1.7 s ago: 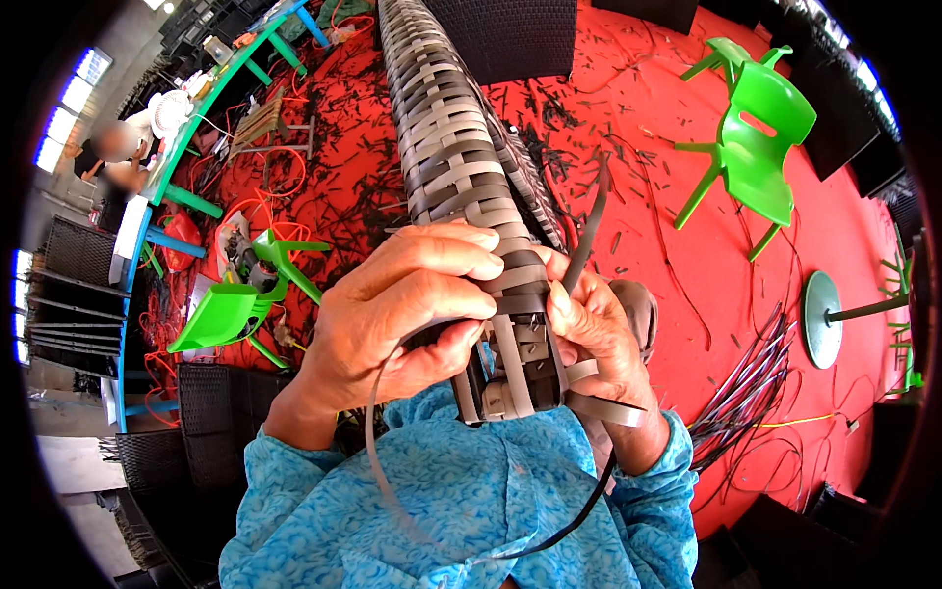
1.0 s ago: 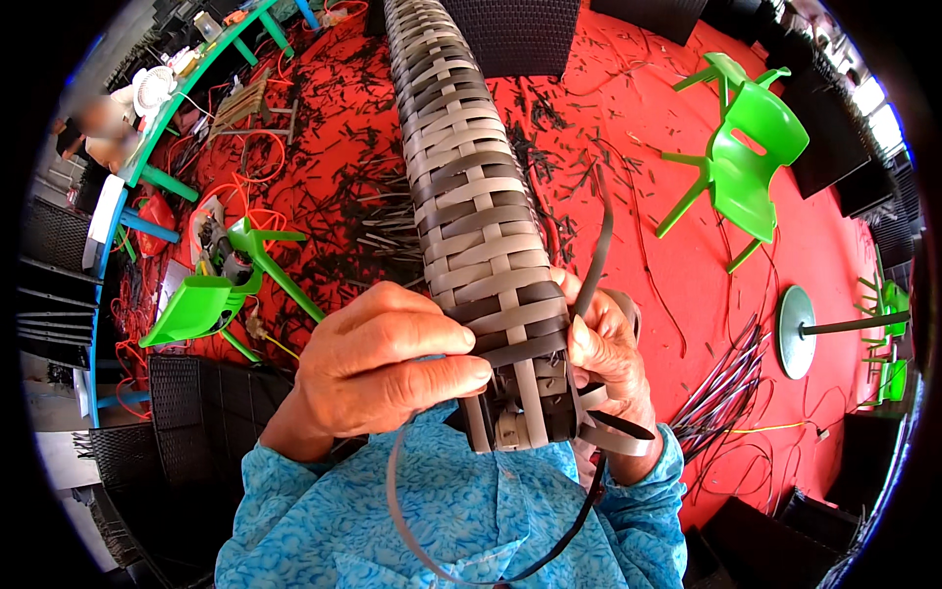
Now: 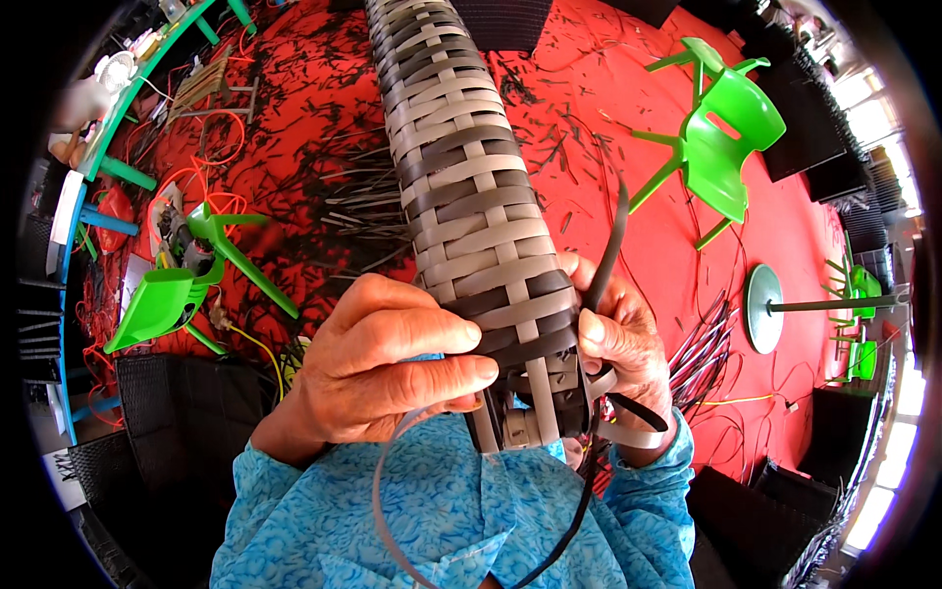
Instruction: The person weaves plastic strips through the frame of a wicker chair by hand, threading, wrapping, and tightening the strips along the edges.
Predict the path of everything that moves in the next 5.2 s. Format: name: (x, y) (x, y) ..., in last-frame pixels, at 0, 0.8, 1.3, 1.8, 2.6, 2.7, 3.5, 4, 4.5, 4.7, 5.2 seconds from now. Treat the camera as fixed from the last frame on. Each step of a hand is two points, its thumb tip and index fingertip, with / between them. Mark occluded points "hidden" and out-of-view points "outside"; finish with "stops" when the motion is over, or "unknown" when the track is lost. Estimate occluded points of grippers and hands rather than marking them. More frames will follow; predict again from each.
dark brown plastic weaving strip: (548, 560) (543, 553) (537, 494) (662, 368) (627, 404) (609, 428) (610, 403) (643, 352) (640, 362) stops
woven grey-brown wicker chair frame: (468, 177) (486, 185) (487, 164) (481, 158) (511, 163) (501, 168) stops
left hand: (483, 400)/(487, 368) (498, 385)/(502, 356) (491, 384)/(493, 377) (498, 383)/(502, 371) (497, 391)/(505, 352) (493, 390)/(497, 353) (494, 379)/(485, 342) (514, 432)/(537, 459) (513, 433)/(536, 444) (512, 439)/(537, 447) unknown
right hand: (593, 315)/(533, 257) (801, 349)/(801, 299) (775, 456)/(767, 410) (725, 449)/(721, 426) (722, 459)/(707, 460) (723, 470)/(712, 471) (699, 412)/(700, 392) (738, 360)/(729, 360) (738, 356)/(726, 361) (738, 361)/(728, 366) (734, 364)/(726, 370)

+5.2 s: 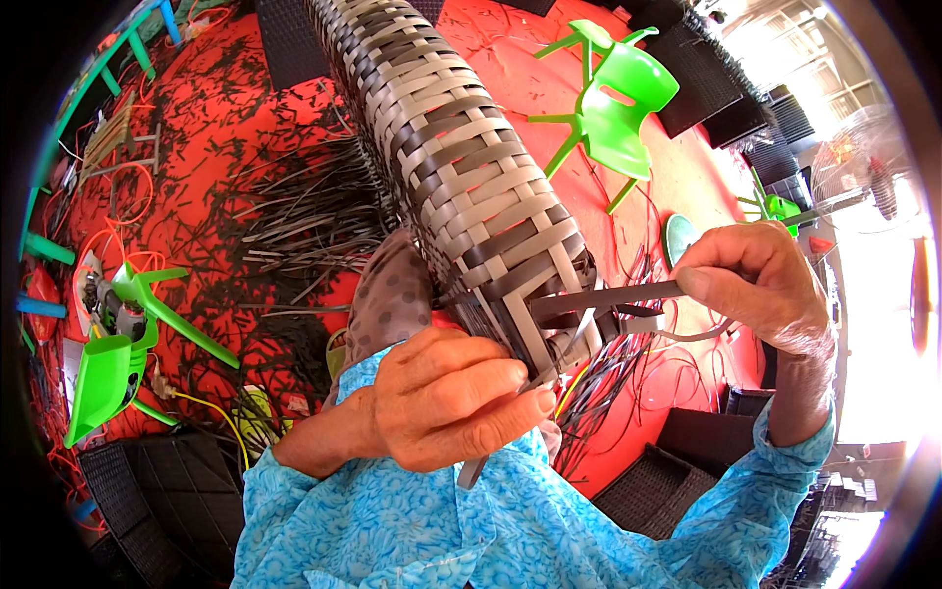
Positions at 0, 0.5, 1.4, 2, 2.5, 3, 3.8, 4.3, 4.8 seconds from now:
dark brown plastic weaving strip: (611, 296) (587, 300) (570, 282) (380, 286) (534, 285) (527, 283) (487, 273) (496, 297) (509, 300)
woven grey-brown wicker chair frame: (449, 155) (449, 155) (449, 155) (449, 155) (449, 155) (444, 111) (425, 152) (429, 156) (429, 160)
right hand: (690, 276)/(683, 284) (647, 284)/(639, 295) (732, 271)/(742, 253) (682, 323)/(690, 236) (578, 275)/(574, 243) (571, 278)/(572, 250) (557, 290)/(567, 248) (567, 279)/(561, 225) (563, 264)/(536, 215)

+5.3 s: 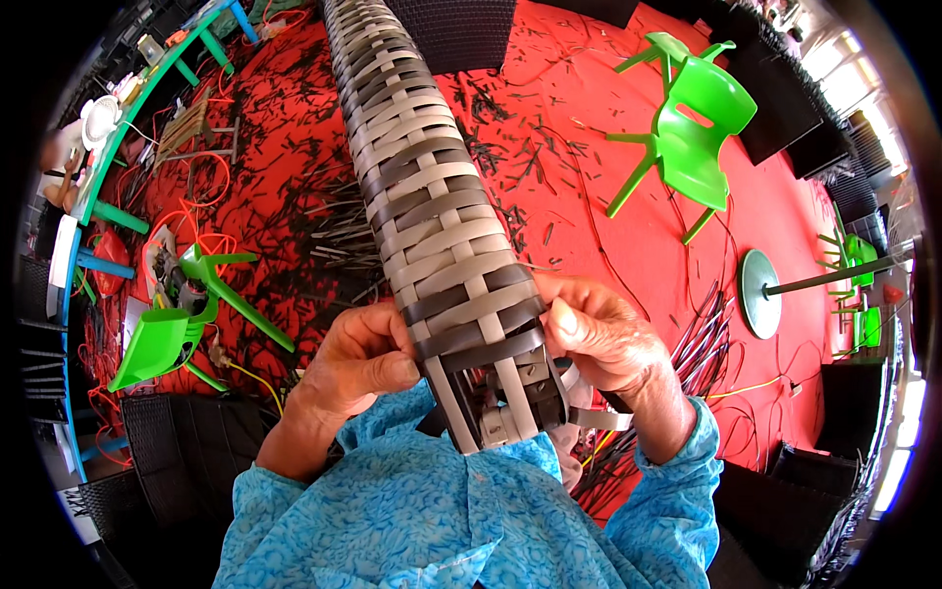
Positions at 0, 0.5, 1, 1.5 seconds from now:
dark brown plastic weaving strip: (490, 353) (481, 365) (520, 354) (529, 356)
woven grey-brown wicker chair frame: (424, 199) (424, 194) (440, 186) (438, 192)
left hand: (406, 367)/(406, 358) (411, 369)/(414, 358) (438, 368)/(427, 323) (468, 365)/(477, 346)
right hand: (556, 299)/(485, 302) (530, 287)/(466, 304) (540, 288)/(487, 298) (555, 283)/(514, 304)

